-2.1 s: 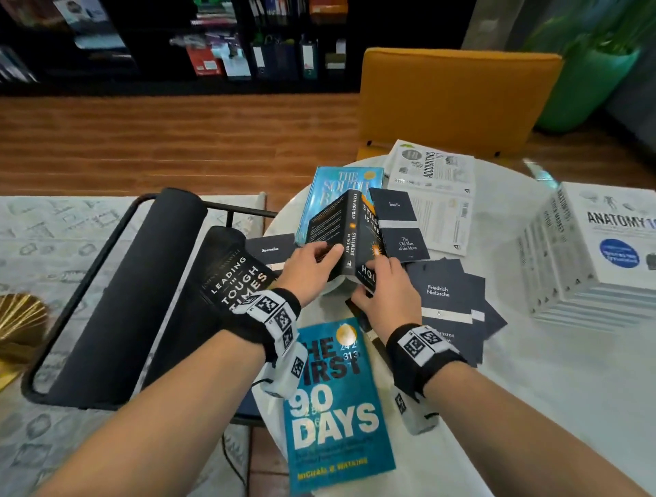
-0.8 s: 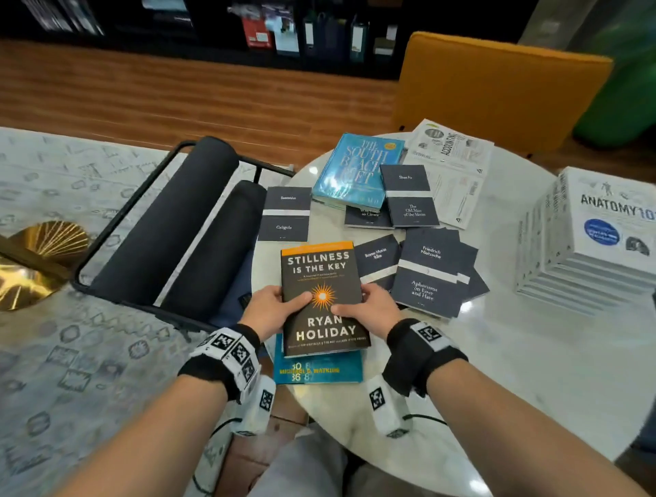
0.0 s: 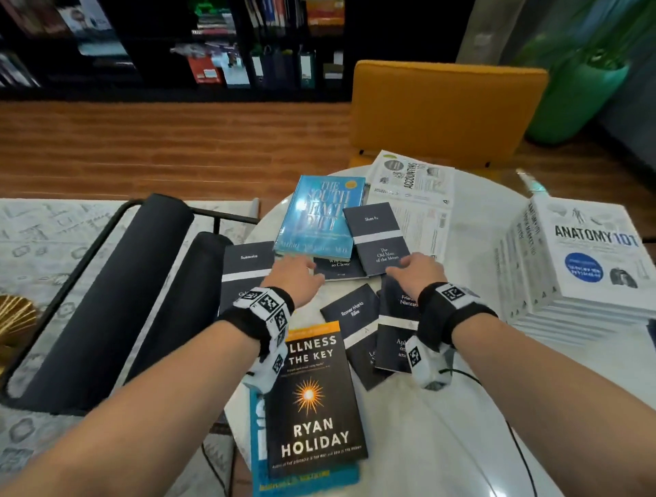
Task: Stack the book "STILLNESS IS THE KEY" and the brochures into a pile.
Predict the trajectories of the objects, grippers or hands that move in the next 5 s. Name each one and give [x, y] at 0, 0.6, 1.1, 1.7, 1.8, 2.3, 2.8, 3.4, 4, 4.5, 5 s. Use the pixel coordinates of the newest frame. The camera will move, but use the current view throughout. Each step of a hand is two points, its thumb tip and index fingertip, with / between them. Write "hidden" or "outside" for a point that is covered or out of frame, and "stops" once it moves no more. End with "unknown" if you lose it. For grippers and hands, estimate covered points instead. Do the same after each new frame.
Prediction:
dark Shen Fu booklet: [376, 238] [377, 233] [432, 294] [438, 279] [438, 279] [438, 279] [438, 279] [438, 279] [438, 279] [438, 279] hidden
dark Why I Am So Clever booklet: [340, 267] [340, 267] [340, 267] [345, 256] [343, 257] [356, 253] [424, 289] hidden hidden hidden hidden
dark Suetonius Caligula booklet: [246, 272] [246, 272] [246, 272] [246, 272] [246, 272] [250, 273] [260, 245] [420, 310] [421, 319] [435, 340] [453, 340]
dark Rilke Letters to a Young Poet booklet: [359, 330] [359, 330] [359, 330] [359, 330] [359, 330] [359, 330] [359, 330] [359, 330] [359, 330] [391, 318] [429, 291]
left hand: [323, 273]/[313, 265] [318, 239]/[280, 232] [326, 252]/[301, 264] [317, 263]/[317, 263] [319, 261]/[320, 264] [260, 283]/[222, 271] [276, 255]/[234, 235] [414, 315]/[370, 298] [410, 312]/[369, 305] [379, 325]/[359, 293] [398, 278]/[388, 242]
right hand: [388, 268]/[398, 273] [361, 250]/[404, 237] [418, 303]/[458, 306] [361, 249]/[369, 255] [357, 249]/[358, 257] [372, 256]/[376, 253] [448, 310]/[453, 293] [452, 303]/[472, 310] [422, 322]/[436, 320] [449, 353]/[468, 346] [478, 346]/[487, 348]

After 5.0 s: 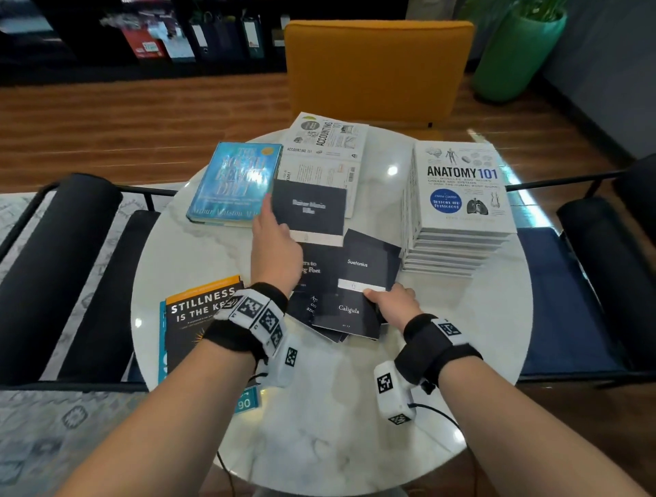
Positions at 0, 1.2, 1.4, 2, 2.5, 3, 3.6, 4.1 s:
black book Stillness Is the Key: [198, 320] [198, 320] [198, 320] [198, 320] [198, 320] [198, 320] [212, 340] [216, 293]
teal book The First 90 Days: [246, 400] [246, 400] [246, 400] [246, 400] [246, 400] [246, 400] [227, 404] [215, 356]
dark Rilke Letters to a Young Poet booklet: [308, 236] [348, 301] [343, 275] [348, 286] [350, 303] [355, 304] stops
left hand: [280, 227]/[270, 195] [350, 302]/[347, 272] [348, 288]/[328, 241] [346, 299]/[326, 259] [349, 309]/[341, 307] [329, 297]/[320, 296] [199, 331]/[180, 352] [200, 285]/[186, 296]
right hand: [374, 287]/[389, 289] [346, 318]/[389, 251] [355, 290]/[413, 230] [358, 298]/[379, 253] [354, 299]/[356, 299] [364, 293]/[380, 276] [219, 340]/[238, 341] [223, 293]/[238, 298]

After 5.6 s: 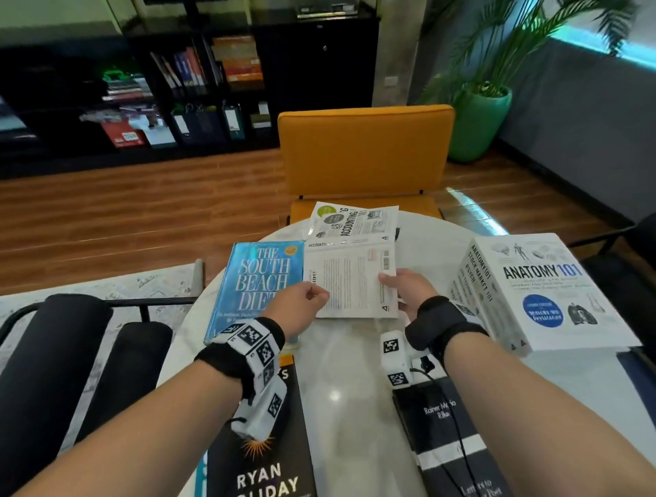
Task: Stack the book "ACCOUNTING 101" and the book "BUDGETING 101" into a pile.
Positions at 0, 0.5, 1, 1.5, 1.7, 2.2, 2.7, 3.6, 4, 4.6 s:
white book Accounting 101: [352, 261] [345, 268] [346, 262] [509, 261] [517, 260] [508, 274] [533, 300] stops
left hand: [327, 292]/[326, 297] [294, 222]/[321, 265] [329, 284]/[326, 262] [531, 281]/[513, 265] [547, 270]/[490, 269] [546, 286]/[515, 276] unknown
right hand: [378, 277]/[379, 278] [346, 294]/[348, 288] [432, 314]/[430, 309] [609, 290]/[578, 281] [617, 281]/[588, 273] [598, 297]/[576, 288] unknown

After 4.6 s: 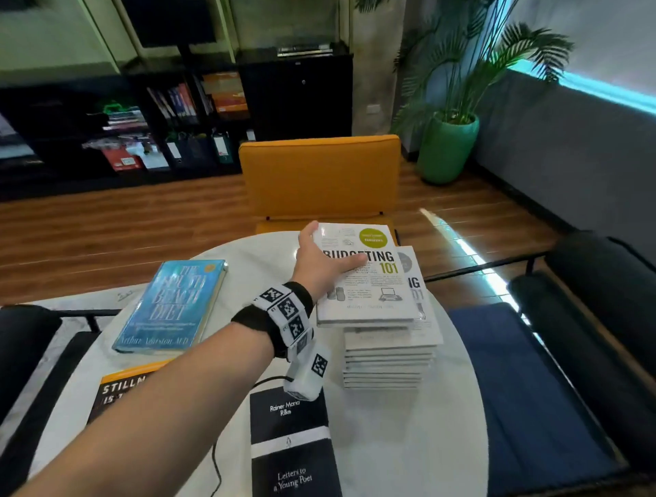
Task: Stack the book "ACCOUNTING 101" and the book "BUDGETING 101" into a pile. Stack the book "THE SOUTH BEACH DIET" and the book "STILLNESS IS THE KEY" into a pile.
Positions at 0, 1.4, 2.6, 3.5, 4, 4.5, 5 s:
black book Stillness Is the Key: [123, 391] [123, 391] [123, 391] [123, 391] [109, 444] [108, 408] [169, 292]
teal book The First 90 Days: outside outside outside outside outside outside [144, 346]
blue book The South Beach Diet: [172, 305] hidden [144, 299] [133, 321] [77, 357] stops

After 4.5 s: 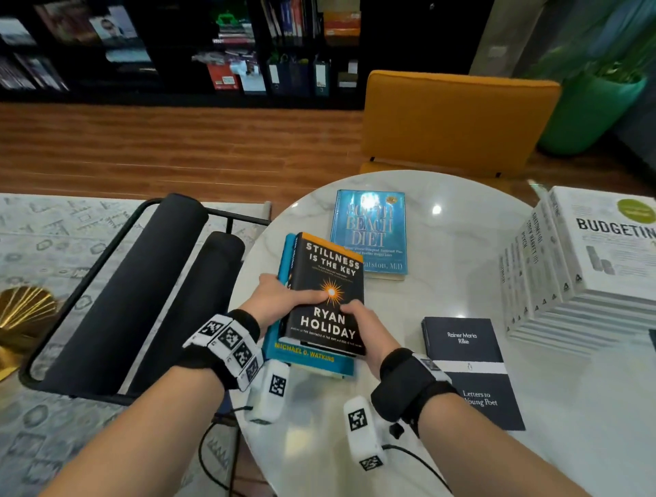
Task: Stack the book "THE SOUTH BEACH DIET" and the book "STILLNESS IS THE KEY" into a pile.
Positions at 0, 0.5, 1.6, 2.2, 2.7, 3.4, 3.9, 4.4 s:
black book Stillness Is the Key: [328, 292] [372, 209] [357, 232] [343, 265] [346, 258] [344, 261] [339, 269] [340, 271]
teal book The First 90 Days: [308, 358] [359, 261] [352, 283] [341, 318] [343, 311] [341, 312] [380, 265] [380, 265]
blue book The South Beach Diet: [370, 232] [370, 232] [349, 281] [339, 330] stops
left hand: [325, 298]/[287, 284] [369, 210]/[352, 218] [315, 252]/[328, 248] [315, 341]/[312, 297] [319, 324]/[314, 291] [318, 295]/[303, 270] [310, 307]/[301, 283] [312, 313]/[307, 272]
right hand: [338, 307]/[339, 315] [375, 214]/[387, 228] [394, 267]/[382, 267] [367, 333]/[369, 307] [366, 323]/[374, 302] [364, 282]/[366, 286] [368, 296]/[369, 290] [366, 315]/[370, 303]

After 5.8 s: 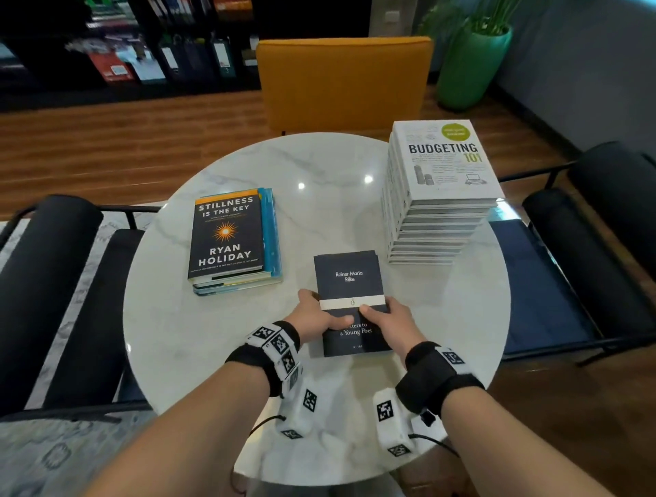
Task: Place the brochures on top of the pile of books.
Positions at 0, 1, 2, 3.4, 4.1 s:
dark Rilke Letters to a Young Poet booklet: [352, 302] [265, 252] [212, 218] [201, 221] [222, 213]
left hand: [352, 324]/[320, 301] [270, 283]/[247, 255] [206, 233]/[208, 239] [174, 266]/[162, 228] [391, 164]/[376, 203]
right hand: [356, 307]/[368, 305] [273, 263]/[280, 241] [218, 219]/[244, 223] [268, 248]/[267, 245] [506, 193]/[486, 217]

